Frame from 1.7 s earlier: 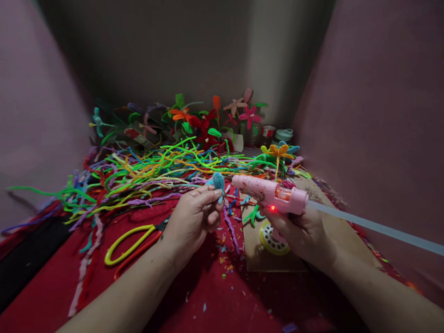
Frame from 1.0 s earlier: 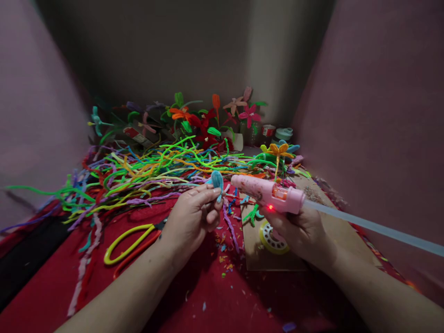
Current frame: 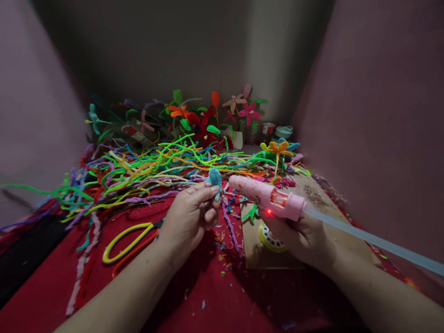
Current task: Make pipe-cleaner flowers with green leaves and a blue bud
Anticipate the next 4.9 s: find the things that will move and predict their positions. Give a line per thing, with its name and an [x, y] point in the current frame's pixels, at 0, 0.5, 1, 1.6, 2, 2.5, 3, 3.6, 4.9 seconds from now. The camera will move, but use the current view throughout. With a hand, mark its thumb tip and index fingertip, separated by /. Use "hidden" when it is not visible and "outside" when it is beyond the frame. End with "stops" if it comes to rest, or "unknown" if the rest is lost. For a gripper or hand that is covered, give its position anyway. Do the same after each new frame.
pink hot glue gun: hidden hidden hidden [271, 205] hidden [270, 206] [270, 207] [271, 207] [319, 206]
blue pipe-cleaner petal: [215, 178] [213, 177] [214, 176] [212, 177] [213, 177] [212, 176] [211, 176] [212, 176] [226, 182]
left hand: [221, 189]/[216, 194] [219, 188]/[215, 194] [220, 189]/[215, 194] [221, 187]/[217, 193] [222, 188]/[217, 196] [220, 188]/[216, 196] [219, 188]/[214, 195] [219, 187]/[214, 195] [236, 194]/[226, 202]
right hand: [261, 215]/[244, 184] [260, 219]/[243, 187] [262, 216]/[241, 185] [261, 221]/[244, 188] [262, 217]/[242, 186] [261, 218]/[241, 187] [260, 220]/[239, 190] [261, 219]/[241, 187] [320, 216]/[313, 195]

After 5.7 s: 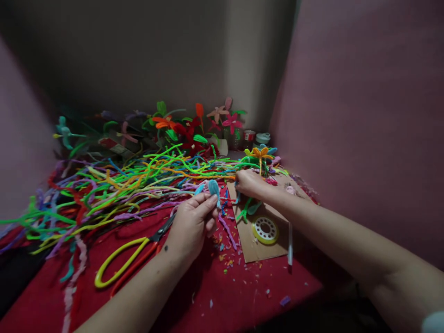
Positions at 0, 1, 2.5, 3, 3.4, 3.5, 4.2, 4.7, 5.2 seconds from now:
blue pipe-cleaner petal: [213, 189] [224, 194] [228, 199] [228, 198] [228, 198] [228, 198] [225, 195] [230, 199] [228, 200]
blue pipe-cleaner petal: [237, 186] [239, 192] [238, 195] [239, 194] [238, 194] [238, 194] [236, 193] [239, 197] [237, 198]
left hand: [223, 198]/[215, 207] [228, 204]/[219, 218] [229, 208]/[223, 221] [231, 209]/[226, 220] [233, 209]/[225, 220] [233, 209]/[225, 221] [229, 204]/[229, 215] [226, 208]/[227, 215] [229, 203]/[223, 194]
right hand: [238, 187]/[237, 185] [236, 198]/[238, 199] [235, 199]/[233, 201] [235, 200]/[233, 201] [234, 199]/[230, 200] [233, 199]/[230, 200] [228, 206]/[229, 208] [228, 208]/[224, 209] [233, 210]/[232, 216]

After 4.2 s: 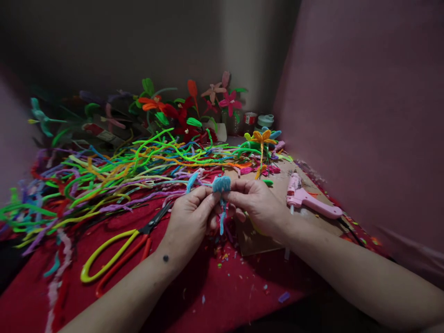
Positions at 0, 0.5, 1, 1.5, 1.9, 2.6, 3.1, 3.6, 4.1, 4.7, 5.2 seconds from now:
blue pipe-cleaner petal: [218, 185] [223, 190] [221, 191] [221, 198] [220, 198] [223, 200] [224, 194] [227, 196] [221, 193] [220, 195] [221, 198]
blue pipe-cleaner petal: [225, 184] [228, 188] [225, 190] [224, 196] [222, 196] [225, 199] [227, 193] [230, 195] [224, 192] [222, 195] [223, 197]
left hand: [222, 195]/[222, 207] [219, 199]/[221, 207] [222, 195]/[215, 184] [219, 197]/[220, 192] [214, 198]/[217, 193] [218, 202]/[223, 199] [217, 202]/[220, 198] [212, 213]/[228, 204] [209, 206]/[220, 202] [210, 206]/[214, 203] [211, 206]/[216, 205]
right hand: [220, 197]/[222, 199] [220, 200]/[216, 200] [227, 202]/[225, 209] [229, 209]/[229, 217] [221, 206]/[227, 199] [225, 210]/[231, 205] [235, 198]/[232, 199] [240, 196]/[235, 201] [234, 197]/[230, 199] [226, 201]/[227, 197] [226, 204]/[225, 201]

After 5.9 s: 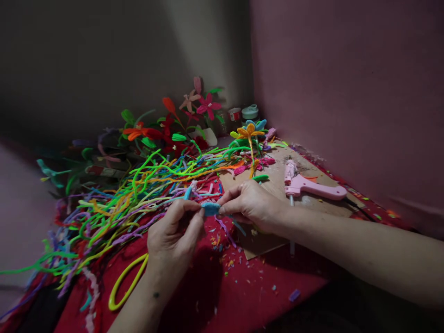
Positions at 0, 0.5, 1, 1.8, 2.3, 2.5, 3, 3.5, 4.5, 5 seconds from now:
blue pipe-cleaner petal: [210, 209] [208, 207] [198, 201] [200, 201] [206, 207] [207, 208] [208, 211] [208, 206] stops
blue pipe-cleaner petal: [212, 208] [210, 205] [201, 200] [203, 200] [208, 206] [209, 207] [210, 210] [210, 205] stops
left hand: [203, 215]/[202, 214] [202, 223]/[207, 218] [190, 209]/[188, 209] [191, 209]/[189, 207] [197, 214]/[194, 214] [197, 215]/[196, 215] [199, 217]/[199, 216] [199, 219]/[197, 205] [201, 229]/[200, 211] [199, 229]/[200, 214]
right hand: [218, 214]/[218, 210] [218, 208]/[222, 188] [227, 170]/[236, 172] [222, 173]/[234, 196] [217, 217]/[218, 217] [219, 217]/[218, 219] [215, 220]/[220, 229] [218, 212]/[214, 223] [222, 201]/[212, 198] [223, 202]/[213, 198]

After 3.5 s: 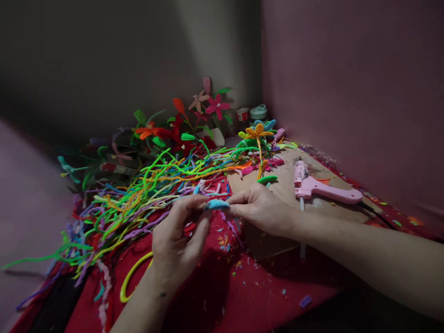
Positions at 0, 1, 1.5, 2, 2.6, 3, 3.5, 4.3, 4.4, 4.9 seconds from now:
blue pipe-cleaner petal: [217, 204] [219, 205] [219, 206] [220, 206] [229, 173] [228, 175] [227, 176] [226, 181] [226, 182] [225, 188]
blue pipe-cleaner petal: [219, 203] [222, 203] [221, 204] [222, 204] [231, 172] [230, 175] [229, 176] [228, 181] [228, 182] [226, 188]
blue pipe-cleaner petal: [196, 190] [196, 190] [196, 190] [196, 190] [196, 190] [194, 195] [189, 186] [213, 193] stops
left hand: [208, 217]/[208, 203] [211, 227]/[211, 209] [209, 227]/[211, 212] [210, 228]/[213, 214] [187, 198]/[185, 201] [194, 206]/[191, 216] [194, 204]/[185, 207] [214, 212]/[207, 215] [216, 212]/[210, 215] [218, 214]/[212, 220]
right hand: [227, 211]/[224, 222] [232, 200]/[222, 197] [233, 201]/[223, 197] [233, 201]/[222, 195] [233, 181]/[229, 192] [231, 186]/[233, 196] [232, 190]/[233, 196] [229, 195]/[229, 202] [227, 196]/[227, 203] [223, 203]/[227, 209]

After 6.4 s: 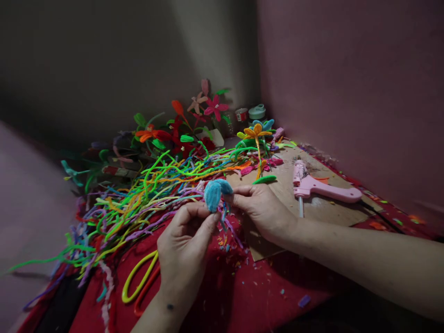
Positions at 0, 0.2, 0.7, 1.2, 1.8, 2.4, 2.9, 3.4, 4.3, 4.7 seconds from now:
blue pipe-cleaner petal: [224, 188] [224, 191] [224, 196] [224, 194] [222, 191] [219, 199] [217, 201] [215, 206] [216, 211] [214, 207]
blue pipe-cleaner petal: [226, 188] [225, 191] [225, 195] [225, 193] [223, 190] [220, 198] [218, 201] [217, 206] [217, 210] [215, 206]
blue pipe-cleaner petal: [212, 194] [214, 194] [217, 198] [218, 196] [216, 192] [214, 200] [213, 202] [212, 207] [213, 214] [211, 209]
left hand: [220, 216]/[211, 216] [223, 214]/[215, 215] [223, 215]/[219, 217] [218, 217]/[222, 216] [216, 214]/[217, 210] [221, 214]/[217, 221] [218, 215]/[220, 218] [210, 212]/[206, 201] [211, 216]/[206, 209] [200, 208]/[196, 198]
right hand: [222, 195]/[219, 203] [220, 201]/[217, 210] [223, 211]/[216, 223] [217, 218]/[211, 217] [213, 213]/[209, 212] [225, 217]/[211, 226] [220, 216]/[207, 221] [223, 220]/[223, 232] [226, 225]/[232, 238] [222, 223]/[228, 234]

